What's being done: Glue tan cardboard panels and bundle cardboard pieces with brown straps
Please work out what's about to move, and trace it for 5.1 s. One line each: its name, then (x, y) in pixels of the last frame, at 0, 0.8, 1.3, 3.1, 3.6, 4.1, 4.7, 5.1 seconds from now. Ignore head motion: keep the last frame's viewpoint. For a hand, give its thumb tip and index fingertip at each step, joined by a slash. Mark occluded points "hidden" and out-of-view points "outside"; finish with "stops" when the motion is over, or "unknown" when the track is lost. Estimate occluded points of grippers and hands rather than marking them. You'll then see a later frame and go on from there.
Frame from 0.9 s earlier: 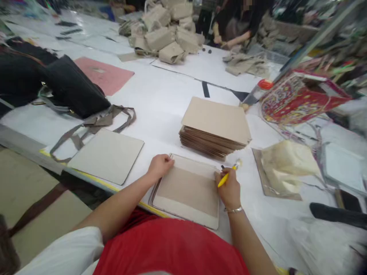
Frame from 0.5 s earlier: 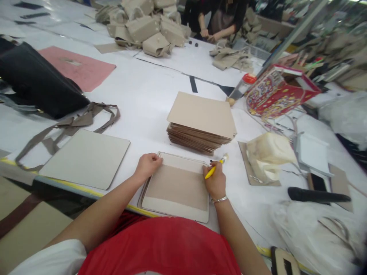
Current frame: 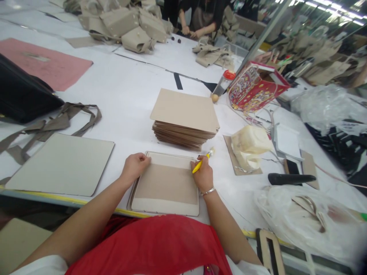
yellow glue brush: (201, 163) (219, 177) (225, 195) hidden (181, 91) (226, 88) (272, 127) (289, 161)
grey-beige fabric panel: (64, 164) (66, 167) (60, 166) (169, 186) stops
tan cardboard sheet: (185, 110) (185, 110) (185, 110) (185, 110) (185, 110) (185, 110) (185, 110) (206, 91)
left hand: (150, 159)/(146, 164) (94, 193)/(84, 171) (62, 205)/(76, 195) (199, 138)/(201, 123) (197, 135)/(197, 124) (197, 133)/(197, 127) (194, 130)/(193, 121) (191, 101)/(193, 101)
right hand: (193, 163)/(198, 159) (205, 176)/(212, 171) (208, 192)/(217, 186) unknown

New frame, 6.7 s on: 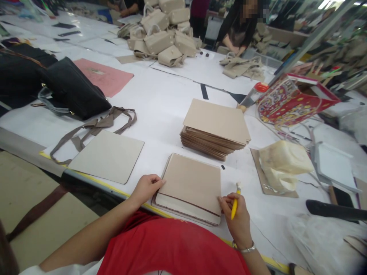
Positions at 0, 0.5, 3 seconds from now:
yellow glue brush: (236, 202) (233, 199) (243, 198)
tan cardboard sheet: (191, 182) (192, 181) (201, 200)
left hand: (165, 181)/(161, 187) (166, 182)/(159, 188) (185, 193)/(187, 183)
right hand: (220, 199)/(229, 197) (221, 196)/(227, 194) (235, 192)/(232, 184)

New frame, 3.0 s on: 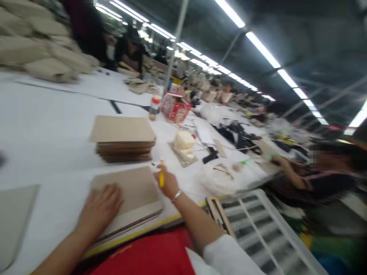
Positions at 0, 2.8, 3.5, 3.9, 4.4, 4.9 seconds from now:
yellow glue brush: (161, 175) (212, 163) (157, 187) (150, 167) stops
left hand: (119, 204)/(120, 194) (153, 201)/(148, 173) (106, 201)/(104, 203) (98, 180)/(95, 189) stops
right hand: (153, 174)/(153, 170) (205, 162)/(205, 157) (149, 191)/(150, 185) (143, 168)/(146, 164) stops

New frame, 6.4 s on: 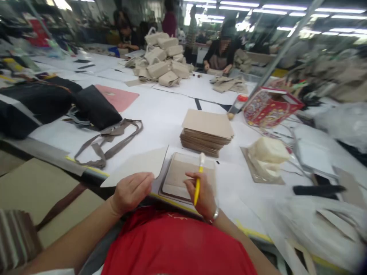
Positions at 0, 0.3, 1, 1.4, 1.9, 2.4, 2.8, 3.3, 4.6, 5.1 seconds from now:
yellow glue brush: (199, 182) (218, 186) (264, 112) (202, 106) (249, 108) (263, 154) (272, 165) (235, 182) (219, 175) (219, 175)
grey-beige fabric panel: (139, 166) (180, 173) (191, 197) stops
tan cardboard sheet: (208, 123) (208, 123) (208, 123) (208, 123) (208, 123) (208, 123) (208, 63) (193, 168) (190, 171) (191, 171)
left hand: (150, 184)/(156, 178) (191, 206)/(198, 201) (212, 151)/(218, 139) (215, 144)/(216, 132) (212, 135)/(210, 132) (211, 137)/(211, 130) (204, 86)/(201, 83) (185, 179)/(181, 180) (172, 167)/(168, 172) (172, 169)/(168, 173)
right hand: (188, 183)/(192, 176) (208, 186)/(212, 179) (272, 102)/(251, 110) (198, 106)/(199, 109) (241, 108)/(242, 111) (255, 152)/(251, 145) (263, 154)/(264, 154) (223, 177)/(230, 176) (214, 173)/(216, 173) (214, 174)/(216, 173)

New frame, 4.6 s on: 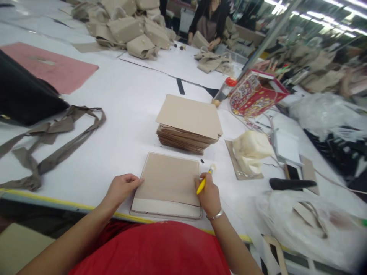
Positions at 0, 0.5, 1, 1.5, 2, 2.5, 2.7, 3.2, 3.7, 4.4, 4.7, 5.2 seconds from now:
yellow glue brush: (205, 181) (205, 180) (203, 179) (203, 180) (205, 178) (252, 188) (238, 177) (182, 159) (257, 212) (245, 229) (225, 214) (215, 202)
left hand: (146, 179)/(141, 185) (146, 180)/(141, 185) (144, 180)/(139, 183) (145, 182)/(140, 184) (145, 181)/(153, 173) (166, 190)/(163, 185) (179, 194)/(181, 183) (179, 197)/(182, 184) (177, 199)/(180, 186) (206, 215)/(205, 188) (204, 197)/(200, 195) (163, 186)/(159, 177)
right hand: (199, 180)/(202, 178) (199, 180)/(201, 177) (196, 179)/(200, 174) (196, 179)/(200, 175) (199, 179)/(201, 177) (237, 175)/(241, 173) (246, 165)/(225, 164) (175, 155)/(175, 159) (248, 206)/(248, 200) (228, 215)/(231, 211) (204, 203)/(213, 197) (198, 201)/(207, 193)

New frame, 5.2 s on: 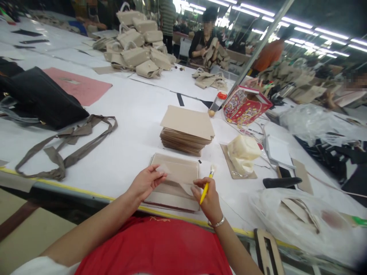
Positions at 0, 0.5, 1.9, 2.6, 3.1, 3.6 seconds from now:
yellow glue brush: (207, 186) (206, 176) (203, 166) (292, 179) (263, 160) (286, 179)
left hand: (165, 174)/(162, 168) (159, 160)/(157, 161) (161, 156)/(156, 161) unknown
right hand: (194, 188)/(201, 182) (196, 175)/(200, 173) (197, 166)/(200, 163) (290, 172)/(278, 173) (252, 161)/(256, 168) (206, 166)/(206, 158)

